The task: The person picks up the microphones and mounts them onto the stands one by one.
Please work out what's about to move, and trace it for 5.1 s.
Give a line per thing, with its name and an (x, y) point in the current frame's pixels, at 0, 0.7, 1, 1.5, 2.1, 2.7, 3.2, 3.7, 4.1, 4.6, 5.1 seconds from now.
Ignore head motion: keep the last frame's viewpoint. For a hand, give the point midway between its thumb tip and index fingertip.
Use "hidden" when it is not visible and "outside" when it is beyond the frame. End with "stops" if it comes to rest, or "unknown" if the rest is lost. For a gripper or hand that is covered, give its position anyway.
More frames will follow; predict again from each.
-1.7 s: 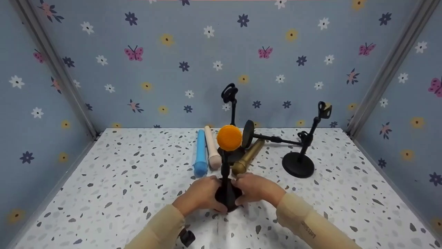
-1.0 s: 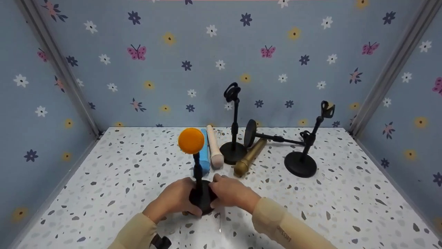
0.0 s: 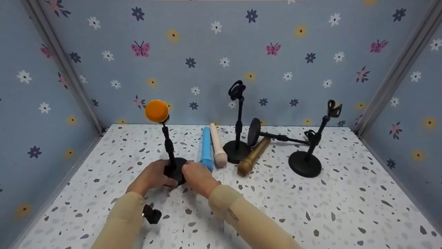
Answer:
blue microphone: (207, 149) (207, 149) (207, 149) (207, 149) (205, 156) (208, 174) (210, 177) (208, 178) (212, 164) (236, 167) (258, 171)
left hand: (171, 172) (171, 170) (172, 166) stops
right hand: (184, 172) (185, 172) (188, 162) (205, 151) (202, 158) (198, 178) (202, 179) (199, 173) (200, 164) (222, 167) (238, 168)

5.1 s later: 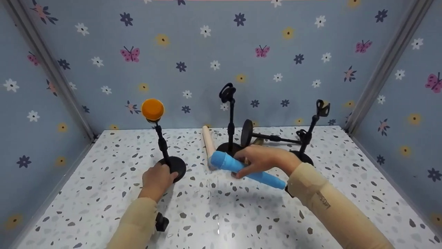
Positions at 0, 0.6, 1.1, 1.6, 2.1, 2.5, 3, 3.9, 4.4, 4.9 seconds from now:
blue microphone: (247, 171) (262, 173) (269, 172) (271, 175) (273, 176) (272, 175) (272, 176) (276, 172) (270, 162) (267, 158)
black microphone stand: (231, 129) (231, 129) (231, 129) (231, 129) (231, 129) (231, 129) (229, 134) (228, 145) stops
left hand: (167, 170) (204, 158) (224, 142) (226, 137) (224, 135) (226, 134) (227, 140) (226, 151) (228, 154) (229, 141)
right hand: (231, 170) (244, 170) (253, 171) (255, 171) (256, 173) (256, 171) (256, 172) (257, 169) (255, 159) (253, 154)

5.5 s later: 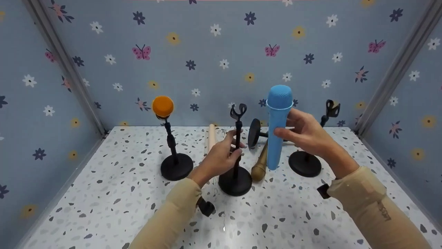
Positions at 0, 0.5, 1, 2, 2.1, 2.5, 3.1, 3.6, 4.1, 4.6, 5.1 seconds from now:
blue microphone: (277, 126) (294, 96) (290, 94) (273, 95) (272, 93) (257, 95) (266, 104) (259, 102) (259, 101) (257, 101) (253, 105)
right hand: (268, 119) (280, 91) (275, 89) (253, 93) (251, 95) (239, 101) (247, 105) (248, 102) (247, 101) (246, 103) (243, 105)

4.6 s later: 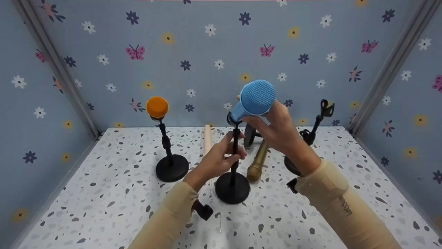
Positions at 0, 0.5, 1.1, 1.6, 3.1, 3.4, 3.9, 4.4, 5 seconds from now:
blue microphone: (252, 102) (248, 105) (245, 108) stops
right hand: (241, 103) (238, 106) (235, 108) (234, 109) (233, 109) (234, 109) (235, 109) (245, 112) (242, 159)

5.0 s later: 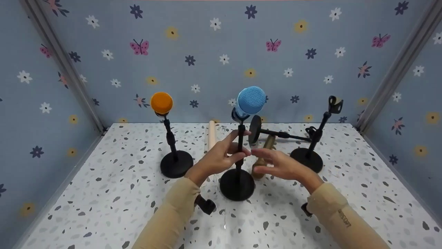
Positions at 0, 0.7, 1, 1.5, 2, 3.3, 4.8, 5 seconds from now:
blue microphone: (249, 102) (249, 102) (249, 102) (249, 102) (249, 102) (249, 102) (247, 114) (247, 114)
left hand: (243, 141) (243, 141) (242, 141) (242, 149) (240, 155) stops
right hand: (247, 156) (240, 181) (242, 185) stops

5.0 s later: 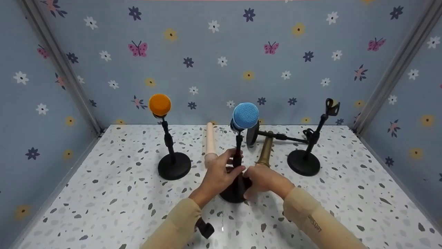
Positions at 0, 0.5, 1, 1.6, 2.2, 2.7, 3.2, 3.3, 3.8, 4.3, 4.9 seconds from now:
left hand: (239, 156) (239, 156) (238, 156) (238, 156) (237, 156) (238, 157) (239, 157) (238, 157) (239, 159) (238, 160) (228, 174)

